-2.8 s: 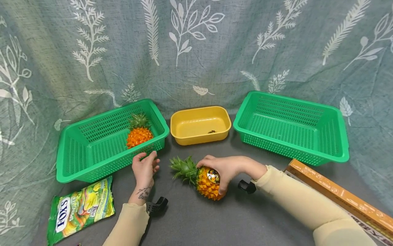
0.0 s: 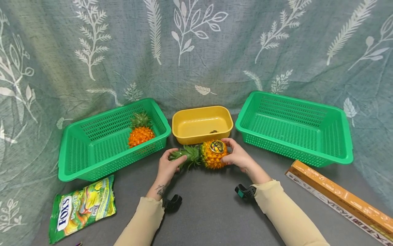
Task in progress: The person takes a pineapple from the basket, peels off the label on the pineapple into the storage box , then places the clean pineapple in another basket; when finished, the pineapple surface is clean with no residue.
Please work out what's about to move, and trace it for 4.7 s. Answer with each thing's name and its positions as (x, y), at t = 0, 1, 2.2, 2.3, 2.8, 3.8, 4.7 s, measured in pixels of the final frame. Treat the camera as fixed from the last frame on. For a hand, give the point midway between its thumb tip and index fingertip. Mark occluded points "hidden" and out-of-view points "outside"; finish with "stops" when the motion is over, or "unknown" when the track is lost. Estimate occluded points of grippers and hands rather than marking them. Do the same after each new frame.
round black and gold label sticker: (217, 146) (217, 146) (217, 147) (217, 147) (215, 145) (202, 112) (205, 134)
right hand: (213, 149) (209, 136) (207, 139) (207, 140) (208, 141) (191, 113) (200, 107)

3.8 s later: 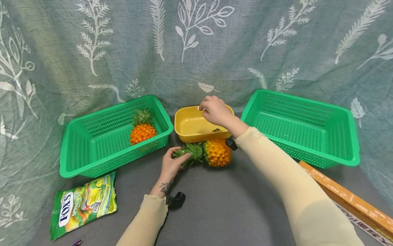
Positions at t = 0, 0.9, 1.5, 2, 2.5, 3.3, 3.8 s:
round black and gold label sticker: (205, 111) (208, 132) stops
left hand: (178, 150) (178, 150) (179, 150) (179, 150) (179, 150) (177, 148) (209, 141)
right hand: (194, 111) (203, 105) (232, 110) (234, 133) (242, 134) (246, 133) (246, 133)

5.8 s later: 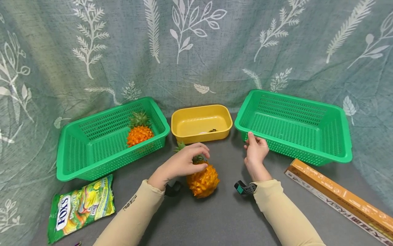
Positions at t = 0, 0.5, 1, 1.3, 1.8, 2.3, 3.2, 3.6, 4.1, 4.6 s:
yellow-orange pineapple: (201, 178) (202, 174) (202, 174) (203, 173) (203, 172) (199, 176) (166, 142) (129, 121) (106, 128) (104, 134)
left hand: (200, 163) (193, 156) (194, 165) (195, 165) (195, 164) (192, 169) (157, 136) (118, 113) (100, 118) (100, 125)

